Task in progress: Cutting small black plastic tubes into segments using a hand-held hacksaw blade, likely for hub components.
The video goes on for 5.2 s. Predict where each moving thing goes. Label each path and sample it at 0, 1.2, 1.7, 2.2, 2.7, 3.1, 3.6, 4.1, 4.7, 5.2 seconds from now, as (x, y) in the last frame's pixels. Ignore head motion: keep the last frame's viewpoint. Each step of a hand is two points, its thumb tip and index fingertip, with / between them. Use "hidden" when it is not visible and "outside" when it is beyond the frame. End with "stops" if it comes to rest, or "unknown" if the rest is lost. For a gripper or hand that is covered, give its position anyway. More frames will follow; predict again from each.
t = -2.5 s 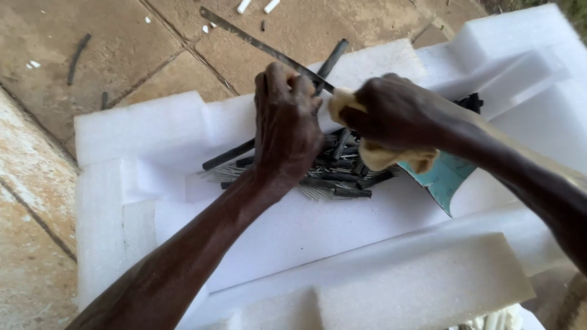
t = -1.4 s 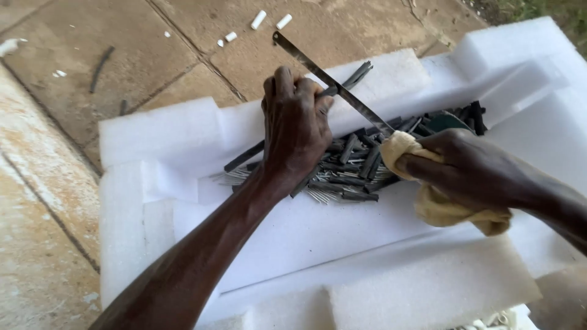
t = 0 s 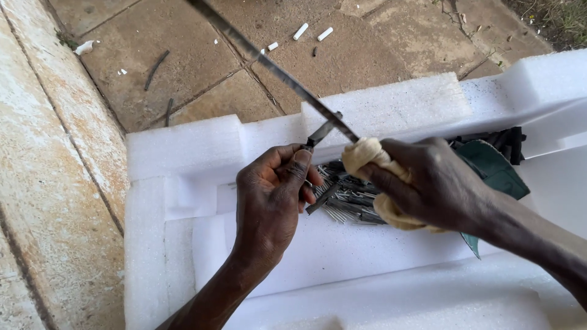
hacksaw blade with cloth-wrapped handle: (303, 93) (282, 128) (288, 135) (280, 125) (278, 136) (285, 133) (286, 135) (288, 139) (288, 147) (293, 138)
long black plastic tube: (303, 154) (328, 176) (271, 144) (324, 170) (331, 179) (329, 176) (299, 158) (333, 180) (312, 190) (321, 192)
left hand: (306, 153)/(317, 158) (330, 176)/(338, 189) (269, 138)/(282, 155) (331, 175)/(337, 192) (331, 184)/(346, 184) (329, 179)/(342, 181) (300, 157)/(310, 177) (332, 177)/(339, 197) (320, 174)/(325, 188) (331, 179)/(340, 191)
right hand: (365, 167)/(373, 176) (372, 207)/(377, 202) (355, 206)/(365, 211) (361, 199)/(364, 195) (366, 203)/(370, 204) (364, 207)/(370, 207) (360, 206)/(375, 215) (363, 204)/(366, 204) (366, 210)/(371, 209) (365, 208)/(367, 211)

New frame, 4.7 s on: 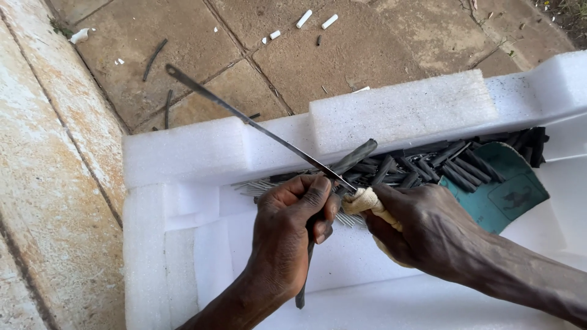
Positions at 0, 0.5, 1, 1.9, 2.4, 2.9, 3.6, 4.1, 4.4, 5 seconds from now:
hacksaw blade with cloth-wrapped handle: (292, 148) (298, 138) (298, 144) (299, 141) (293, 141) (295, 146) (296, 143) (376, 99) (334, 105) (339, 104)
long black plastic tube: (319, 197) (328, 199) (310, 184) (326, 178) (320, 174) (294, 158) (297, 154) (316, 177) (332, 195) (327, 214)
left hand: (328, 180)/(333, 196) (339, 186)/(349, 198) (320, 172)/(326, 184) (329, 176)/(336, 187) (324, 174)/(330, 195) (294, 160)/(305, 171) (298, 157)/(307, 170) (320, 165)/(331, 178) (338, 167)/(339, 199) (345, 189)/(354, 179)
right hand: (375, 216)/(380, 215) (374, 214)/(377, 217) (377, 217)/(384, 218) (375, 215)/(375, 209) (372, 215)/(376, 214) (370, 218)/(376, 216) (373, 216)/(380, 216) (395, 184)/(387, 179) (362, 204)/(371, 208) (374, 200)/(376, 192)

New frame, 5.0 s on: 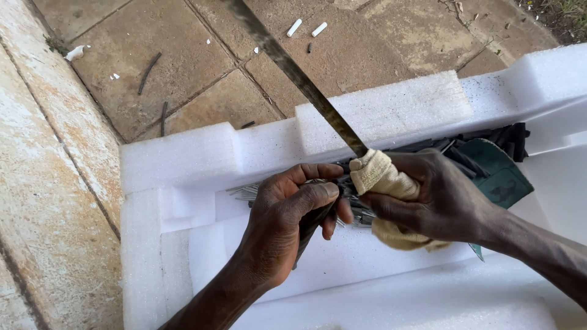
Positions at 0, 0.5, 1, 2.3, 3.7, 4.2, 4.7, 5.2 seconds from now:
hacksaw blade with cloth-wrapped handle: (326, 109) (299, 114) (284, 126) (445, 41) (352, 86) (349, 88) (337, 77) (376, 104)
long black plastic tube: (317, 215) (326, 236) (318, 236) (368, 157) (329, 109) (326, 107) (328, 109) (337, 113)
left hand: (333, 190)/(342, 180) (356, 214)/(377, 233) (353, 198)/(338, 242) (356, 183)/(359, 163) (336, 115)/(344, 98) (347, 100)/(335, 103) (351, 103)/(339, 98) (360, 109)/(349, 104)
right hand: (363, 200)/(366, 192) (368, 204)/(372, 194) (381, 201)/(388, 207) (414, 107)/(423, 119) (397, 146)/(420, 153) (394, 143)/(415, 171) (383, 136)/(413, 193) (419, 164)/(443, 196)

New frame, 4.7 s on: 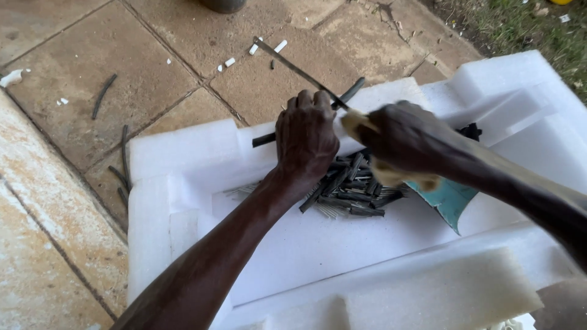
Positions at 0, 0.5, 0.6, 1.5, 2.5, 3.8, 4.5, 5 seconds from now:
hacksaw blade with cloth-wrapped handle: (323, 89) (357, 112) (328, 93) (362, 127) (332, 99) (374, 141) (374, 127) (373, 133)
long black plastic tube: (312, 119) (321, 123) (320, 127) (318, 117) (318, 123) (324, 118) (326, 121) (328, 122)
left hand: (332, 112)/(321, 109) (341, 118)/(331, 113) (341, 124)/(331, 118) (335, 112)/(323, 113) (332, 118)/(324, 117) (337, 109)/(331, 111) (343, 115)/(340, 110) (342, 114)/(336, 118)
right hand: (368, 139)/(399, 187) (399, 162)/(422, 188) (372, 141)/(394, 163) (392, 199)/(413, 214) (362, 150)/(373, 176) (403, 201)/(430, 222) (398, 183)/(421, 217) (407, 194)/(426, 217)

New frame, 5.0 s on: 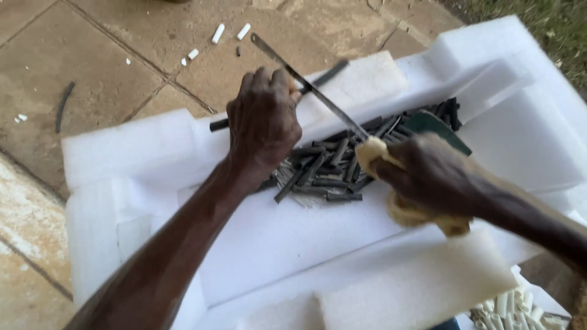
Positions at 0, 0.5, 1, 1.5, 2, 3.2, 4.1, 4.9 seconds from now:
hacksaw blade with cloth-wrapped handle: (331, 105) (328, 100) (307, 78) (355, 78) (270, 55) (231, 97) (238, 118) (226, 107)
long black plastic tube: (281, 100) (292, 98) (288, 98) (279, 91) (263, 129) (263, 137) (237, 129) (284, 152)
left hand: (294, 90)/(289, 94) (303, 90)/(297, 91) (306, 93)/(294, 93) (288, 85)/(279, 88) (265, 127)/(265, 134) (272, 136)/(272, 138) (241, 130)/(244, 143) (291, 154)/(301, 161)
right hand: (373, 165)/(394, 187) (366, 158)/(385, 185) (336, 134)/(360, 147) (394, 148)/(413, 174) (308, 116)/(330, 143) (318, 166)/(318, 164) (327, 178)/(308, 169) (314, 173)/(309, 170)

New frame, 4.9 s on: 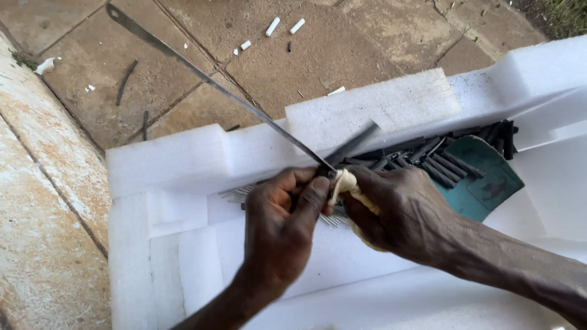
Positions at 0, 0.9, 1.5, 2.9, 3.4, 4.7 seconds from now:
hacksaw blade with cloth-wrapped handle: (266, 119) (277, 134) (280, 118) (275, 134) (283, 155) (286, 168)
long black plastic tube: (317, 176) (294, 162) (311, 171) (287, 190) (273, 185) (269, 192)
left hand: (325, 180)/(334, 187) (302, 166)/(311, 186) (314, 174)/(317, 200) (317, 186)/(319, 173) (297, 176)/(289, 174) (293, 187)/(291, 181)
right hand: (346, 198)/(340, 194) (352, 208)/(338, 197) (342, 205)/(352, 215) (362, 216)/(361, 210) (365, 224)/(374, 224) (357, 233)/(377, 245)

